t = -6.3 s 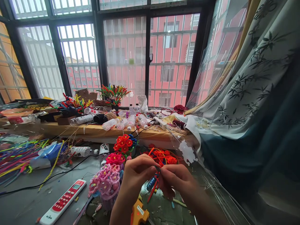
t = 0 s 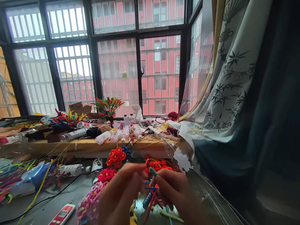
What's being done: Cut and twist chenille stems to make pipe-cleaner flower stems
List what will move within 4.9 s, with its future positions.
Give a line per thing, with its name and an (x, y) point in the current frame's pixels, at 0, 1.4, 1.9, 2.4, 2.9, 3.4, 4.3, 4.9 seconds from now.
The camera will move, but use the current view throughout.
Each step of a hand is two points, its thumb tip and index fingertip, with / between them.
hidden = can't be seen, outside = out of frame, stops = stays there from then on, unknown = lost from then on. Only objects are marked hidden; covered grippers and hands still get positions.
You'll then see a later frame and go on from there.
teal pipe cleaner: (153, 172) (145, 174) (143, 173) (138, 176) (138, 176) (139, 175) (146, 180) (147, 179)
left hand: (136, 177)/(136, 169) (151, 173)/(148, 181) (147, 169)/(142, 181) (141, 173)/(138, 179) (138, 170)/(139, 178) (129, 167)/(140, 177) (148, 178)/(146, 180) (146, 180)/(147, 184)
right hand: (155, 176)/(152, 191) (152, 179)/(152, 192) (146, 180)/(150, 196) (141, 184)/(140, 200) (141, 181)/(144, 200) (143, 180)/(143, 195) (145, 187)/(148, 197) (150, 178)/(151, 188)

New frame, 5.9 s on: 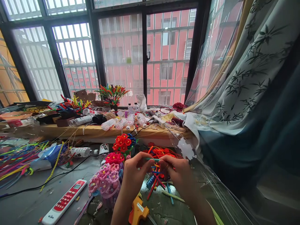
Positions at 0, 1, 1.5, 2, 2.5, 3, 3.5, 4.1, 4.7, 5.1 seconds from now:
teal pipe cleaner: (154, 160) (157, 157) (163, 159) (151, 158) (157, 156) (154, 157) (153, 158) (156, 160) (156, 157) (154, 157)
left hand: (154, 161)/(153, 162) (158, 164)/(154, 169) (135, 151)/(135, 154) (151, 152)/(149, 166) (154, 157)/(156, 163) (157, 157)/(157, 164) (155, 158)/(153, 163) (153, 158)/(150, 163) (152, 155)/(149, 158) (150, 154)/(147, 163)
right hand: (159, 159)/(159, 171) (156, 158)/(157, 163) (178, 148)/(177, 152) (169, 157)/(165, 159) (156, 154)/(155, 159) (161, 157)/(160, 164) (159, 156)/(157, 163) (154, 162)/(155, 162) (153, 159)/(155, 161) (152, 160)/(154, 162)

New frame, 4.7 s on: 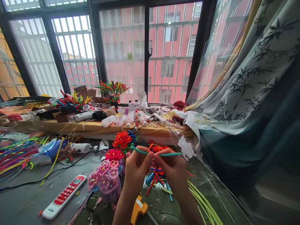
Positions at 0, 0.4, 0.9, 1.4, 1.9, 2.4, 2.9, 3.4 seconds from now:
teal pipe cleaner: (156, 155) (155, 155) (159, 159) (157, 155) (150, 153) (153, 153) (151, 153) (150, 155)
left hand: (153, 153)/(150, 156) (151, 152)/(147, 160) (154, 153)/(150, 161) (152, 153)/(150, 158) (142, 148)/(141, 156) (154, 152)/(151, 156) (154, 154)/(151, 160) (154, 154)/(150, 162)
right hand: (154, 157)/(155, 159) (153, 158)/(154, 160) (155, 159)/(156, 163) (160, 156)/(160, 163) (176, 149)/(172, 156) (157, 156)/(153, 166) (158, 157)/(154, 170) (154, 162)/(152, 175)

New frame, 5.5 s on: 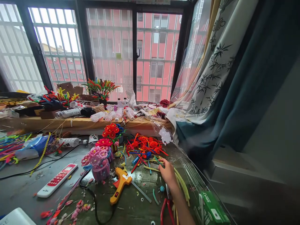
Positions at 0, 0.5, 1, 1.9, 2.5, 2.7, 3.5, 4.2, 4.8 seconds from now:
teal pipe cleaner: (162, 163) (159, 169) (164, 156) (161, 160) (161, 173) (166, 171) (153, 174) (171, 169) (150, 180)
light yellow-green pipe cleaner: (152, 169) (152, 170) (157, 153) (148, 161) (140, 166) (146, 167) (134, 160) (151, 160) (123, 165)
right hand: (161, 166)/(158, 162) (159, 172)/(156, 171) (158, 156)/(159, 159) (153, 159)/(150, 162) (152, 176)/(156, 185) (157, 172)/(161, 181) (144, 174)/(146, 184) (161, 166)/(163, 176) (138, 180)/(140, 190)

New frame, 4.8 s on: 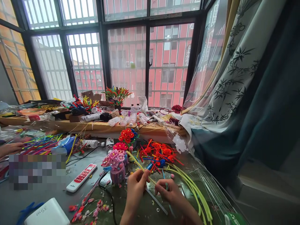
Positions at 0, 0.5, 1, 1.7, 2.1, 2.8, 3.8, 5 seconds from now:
teal pipe cleaner: (167, 187) (165, 183) (183, 176) (161, 185) (155, 171) (157, 157) (160, 158) (172, 156)
light yellow-green pipe cleaner: (142, 168) (141, 172) (154, 170) (142, 171) (138, 160) (141, 143) (137, 143) (157, 141)
left hand: (150, 170)/(150, 178) (146, 172)/(146, 172) (139, 178)/(138, 181) (148, 173)/(149, 174) (148, 165)/(147, 169) (148, 146)/(148, 151) (141, 142)/(141, 149) (115, 137)/(114, 139)
right hand: (155, 185)/(157, 196) (155, 182)/(154, 193) (173, 169)/(171, 178) (152, 186)/(150, 193) (147, 170)/(148, 181) (146, 153)/(147, 163) (149, 157)/(146, 167) (162, 154)/(162, 161)

